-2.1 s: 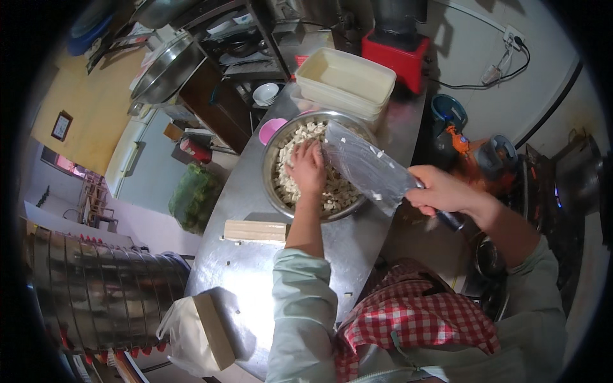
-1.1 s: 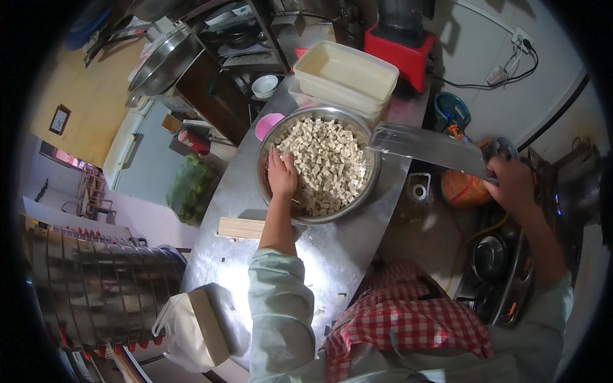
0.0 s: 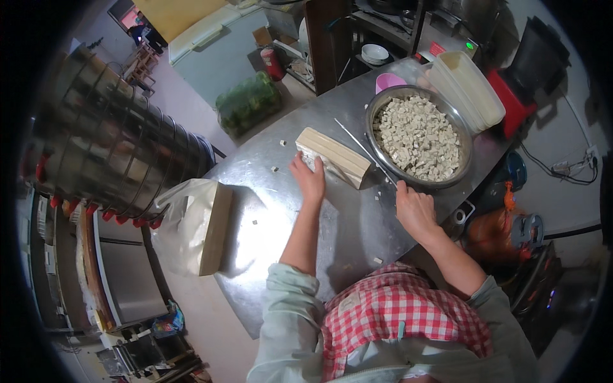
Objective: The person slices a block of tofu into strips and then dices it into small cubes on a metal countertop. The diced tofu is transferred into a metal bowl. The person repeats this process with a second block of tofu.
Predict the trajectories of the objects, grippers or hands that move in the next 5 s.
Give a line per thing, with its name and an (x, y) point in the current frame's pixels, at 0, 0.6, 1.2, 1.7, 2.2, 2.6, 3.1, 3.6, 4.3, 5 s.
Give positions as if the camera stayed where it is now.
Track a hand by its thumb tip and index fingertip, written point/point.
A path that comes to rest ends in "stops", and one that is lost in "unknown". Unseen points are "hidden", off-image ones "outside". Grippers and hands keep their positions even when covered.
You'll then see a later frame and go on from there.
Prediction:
steel cleaver: (365, 151) (361, 181) (324, 192) (313, 196) (323, 198) (320, 201) (325, 209) (317, 226) (322, 190) (330, 206)
long beige tofu block: (332, 157) (330, 179) (323, 203) stops
left hand: (318, 159)/(301, 153) (312, 158)/(309, 156) (288, 200)/(283, 199) (308, 197)/(304, 202) (303, 198)/(300, 200) (304, 197)/(301, 201) (308, 202)/(304, 204) (305, 230)/(305, 224) (307, 193)/(300, 195) (311, 202)/(305, 205)
right hand: (400, 194)/(404, 193) (393, 208)/(396, 205) (371, 217)/(377, 210) (368, 218)/(374, 209) (374, 221)/(382, 212) (370, 223)/(377, 216) (367, 227)/(374, 222) (368, 247)/(370, 244) (375, 213)/(383, 207) (374, 229)/(378, 224)

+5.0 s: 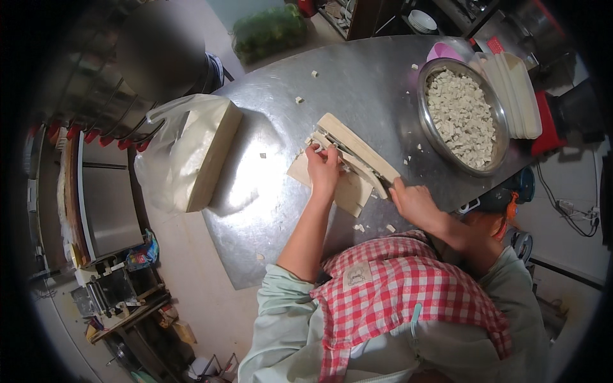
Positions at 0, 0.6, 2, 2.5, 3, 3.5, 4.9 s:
steel cleaver: (352, 156) (353, 145) (353, 156) (350, 161) (372, 131) (365, 127) (355, 150)
left hand: (332, 147)/(324, 148) (314, 163)/(293, 151) (326, 167)/(317, 158) (328, 179)/(316, 170) (328, 121)/(313, 116) (327, 123)/(314, 120) (328, 165)/(314, 153)
right hand: (395, 193)/(400, 189) (407, 187)/(414, 184) (387, 190)/(393, 188) (398, 193)/(405, 189) (424, 169)/(430, 164) (416, 163)/(424, 161) (395, 179)/(399, 175)

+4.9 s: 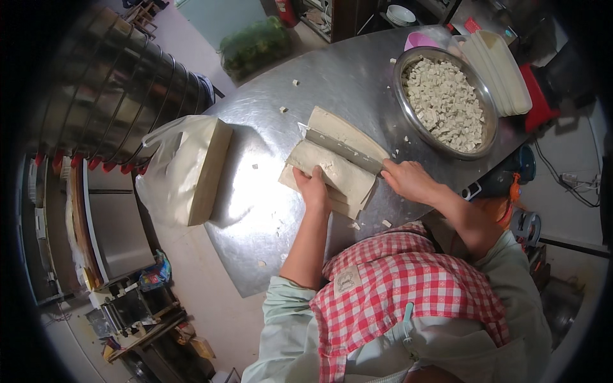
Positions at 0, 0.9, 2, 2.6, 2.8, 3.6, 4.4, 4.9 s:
steel cleaver: (343, 150) (368, 131) (352, 127) (351, 130) (348, 128) (347, 138) (337, 139) (350, 128)
long beige tofu block: (349, 138) (353, 139) (335, 186) stops
left hand: (319, 168)/(304, 158) (327, 130)/(318, 113) (330, 135)/(328, 122) (327, 136)/(324, 126) (325, 137)/(322, 128) (321, 145)/(317, 135) (316, 151)/(311, 145) (328, 161)/(331, 151)
right hand: (385, 174)/(388, 169) (403, 163)/(408, 162) (392, 156)/(396, 154) (392, 163)/(393, 160) (395, 163)/(393, 158) (387, 164)/(391, 165) (383, 171)/(388, 170) (389, 162)/(395, 160)

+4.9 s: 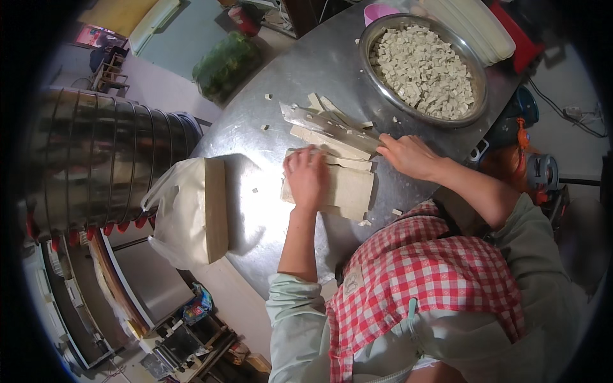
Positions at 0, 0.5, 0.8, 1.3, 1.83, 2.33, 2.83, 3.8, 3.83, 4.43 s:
steel cleaver: (332, 127) (325, 134) (327, 132) (325, 136) (330, 142) (322, 142) (322, 167) (326, 179) stops
left hand: (322, 165)/(322, 154) (330, 171)/(333, 159) (326, 167)/(322, 155) (318, 172)/(312, 159) (320, 173)/(318, 158) (320, 177)/(314, 166) (322, 183)/(314, 174) (317, 191)/(308, 181) (317, 191)/(308, 182) (316, 195)/(305, 186)
right hand: (381, 151)/(388, 146) (371, 163)/(375, 158) (372, 157)/(379, 152) (379, 155)/(384, 150) (380, 161)/(386, 156) (374, 163)/(381, 157) (372, 180)/(377, 175) (380, 197)/(378, 189) (378, 196)/(378, 188) (373, 198)/(379, 192)

